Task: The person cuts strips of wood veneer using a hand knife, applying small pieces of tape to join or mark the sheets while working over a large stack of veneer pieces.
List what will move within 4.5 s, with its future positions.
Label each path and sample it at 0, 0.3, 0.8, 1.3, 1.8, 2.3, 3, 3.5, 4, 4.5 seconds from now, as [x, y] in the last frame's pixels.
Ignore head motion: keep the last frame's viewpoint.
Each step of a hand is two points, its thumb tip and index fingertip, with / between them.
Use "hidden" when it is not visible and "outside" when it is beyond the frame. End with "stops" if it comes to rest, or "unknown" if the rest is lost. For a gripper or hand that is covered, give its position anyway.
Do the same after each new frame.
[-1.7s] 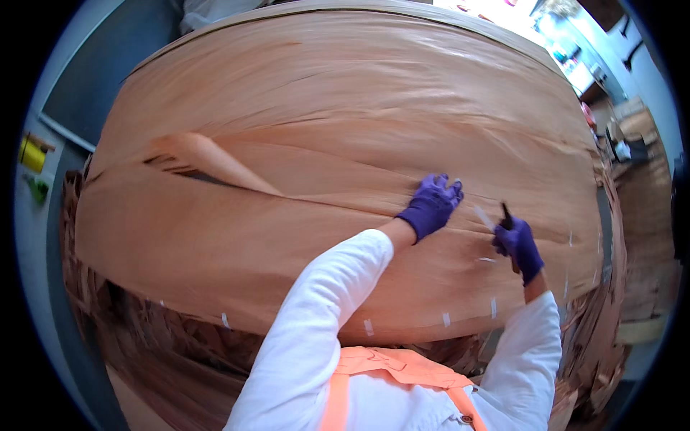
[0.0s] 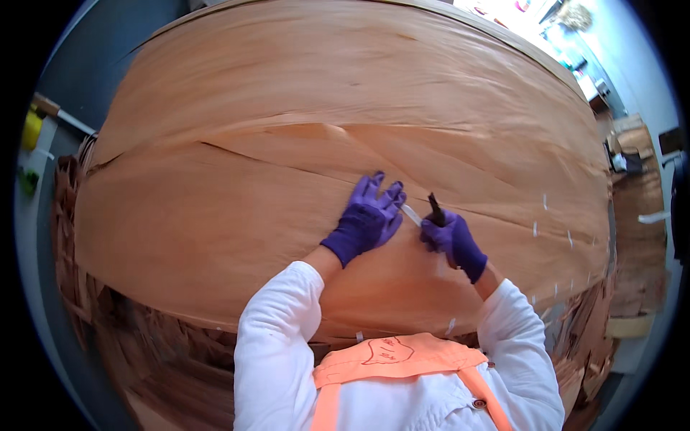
hand knife with brown handle: [439, 219] [484, 218] [344, 173] [277, 168] [276, 175] [269, 166] [474, 244] [476, 234] [490, 196] [444, 169]
white tape strip: [414, 217] [456, 206] [311, 167] [262, 171] [265, 186] [256, 172] [461, 223] [459, 230] [475, 184] [428, 154]
left hand: [401, 215]/[404, 194] [360, 184]/[364, 168] [248, 163]/[247, 141] [242, 163]/[237, 138] [240, 172]/[255, 155] [228, 174]/[245, 157] [425, 223]/[440, 202] [445, 230]/[455, 214] [417, 162]/[426, 145] [419, 160]/[428, 146]
right hand: [429, 225]/[428, 228] [468, 211]/[465, 216] [320, 166]/[321, 172] [257, 158]/[258, 161] [253, 169]/[256, 170] [267, 173]/[277, 182] [467, 224]/[464, 228] [466, 236]/[466, 239] [479, 180]/[475, 185] [431, 159]/[433, 158]

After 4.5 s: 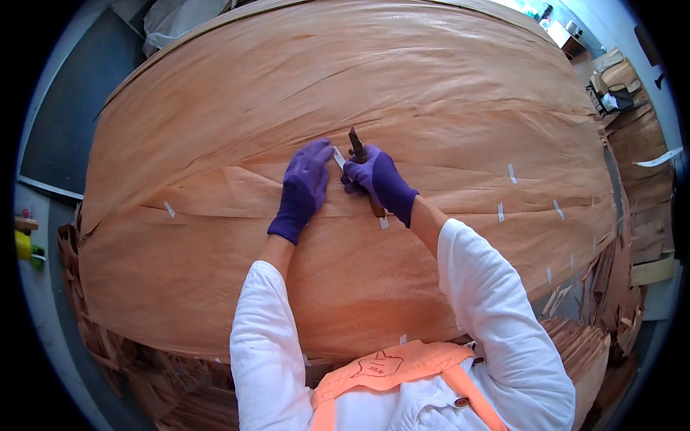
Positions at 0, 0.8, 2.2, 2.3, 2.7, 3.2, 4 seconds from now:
hand knife with brown handle: [365, 170] [420, 163] [184, 211] [186, 209] [184, 196] [198, 211] [126, 236]
white tape strip: [340, 159] [396, 162] [172, 208] [175, 211] hidden hidden hidden
left hand: [329, 170]/[334, 151] [329, 175]/[337, 153] [175, 222]/[168, 196] [175, 223]/[167, 195] [177, 222]/[166, 192] [178, 212]/[169, 195] [107, 384]/[96, 374]
right hand: [344, 164]/[350, 161] [397, 160]/[399, 155] [169, 206]/[177, 202] [171, 206]/[179, 203] [182, 208]/[193, 204] [195, 226]/[208, 215] [105, 225]/[111, 209]

